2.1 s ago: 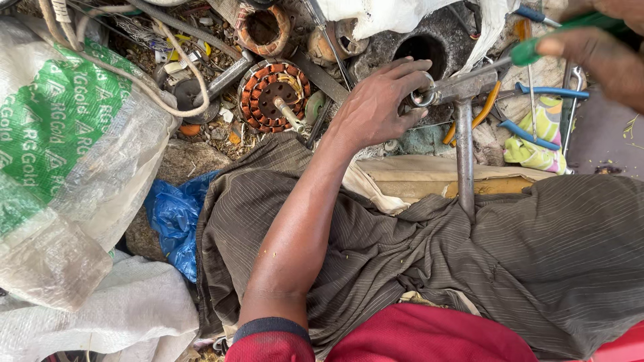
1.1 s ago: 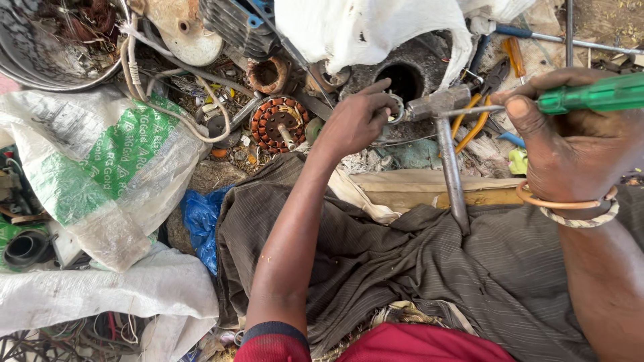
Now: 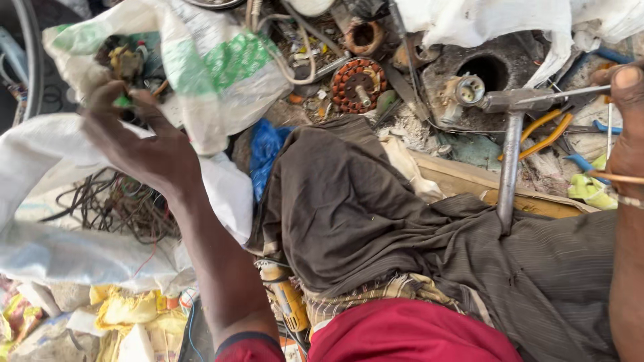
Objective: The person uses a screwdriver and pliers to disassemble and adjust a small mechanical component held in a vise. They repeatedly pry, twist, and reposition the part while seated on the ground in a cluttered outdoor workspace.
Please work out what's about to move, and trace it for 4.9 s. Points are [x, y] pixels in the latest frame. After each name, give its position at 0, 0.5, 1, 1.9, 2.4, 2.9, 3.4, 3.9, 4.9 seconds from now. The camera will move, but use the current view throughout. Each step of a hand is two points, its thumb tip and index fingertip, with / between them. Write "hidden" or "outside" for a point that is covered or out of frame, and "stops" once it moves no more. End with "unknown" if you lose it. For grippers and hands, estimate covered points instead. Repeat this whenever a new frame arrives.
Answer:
green-handled screwdriver: [579, 92] [565, 61] [569, 88] [578, 149] [583, 88] [553, 54] [550, 63] [537, 90] [536, 93]
small cylindrical metal component: [467, 90] [467, 90] [467, 90] [467, 90] [468, 86] [466, 61] [464, 66] [460, 68] [461, 71]
left hand: [133, 93]/[124, 90] [491, 225]/[486, 209] [351, 297]/[363, 281] [423, 151]/[415, 142] [454, 126]/[473, 75] [457, 105]/[477, 86] [464, 112]/[478, 74] [460, 110]/[477, 65] [457, 111]/[480, 69]
right hand: [618, 79]/[610, 76] outside [615, 173]/[630, 163] [573, 156]/[610, 133] [572, 76]/[631, 46] [555, 69]/[621, 39] [565, 53]/[607, 26] [554, 92]/[566, 96] [551, 88]/[565, 93]

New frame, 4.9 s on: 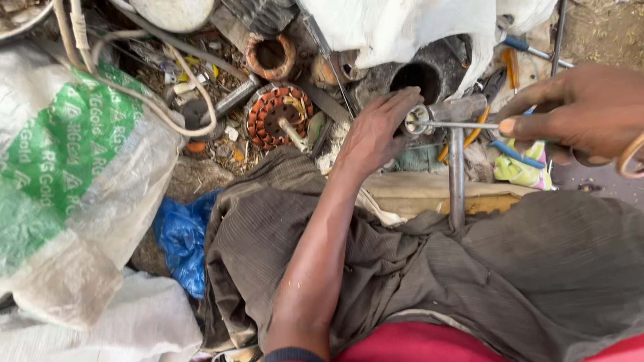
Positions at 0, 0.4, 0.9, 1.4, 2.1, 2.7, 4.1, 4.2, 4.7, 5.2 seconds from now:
green-handled screwdriver: [491, 126] [497, 116] [493, 125] [482, 113] [501, 131] [502, 116] [470, 123] [475, 116] [475, 123] [493, 104]
left hand: [403, 137]/[420, 89] [403, 145]/[416, 98] [396, 137]/[416, 93] [400, 144]/[411, 100] [406, 145]/[422, 100] [396, 136]/[419, 93] [403, 134]/[420, 90] [404, 141]/[416, 96] [403, 139]/[418, 93] [407, 143]/[423, 97]
right hand: [512, 128]/[516, 120] [518, 143]/[505, 116] [512, 136]/[531, 120] [496, 118]/[509, 118] [490, 143]/[491, 115] [503, 134]/[504, 104] [533, 156]/[508, 127] [501, 129]/[514, 106] [516, 148]/[502, 118] [513, 128]/[526, 107]

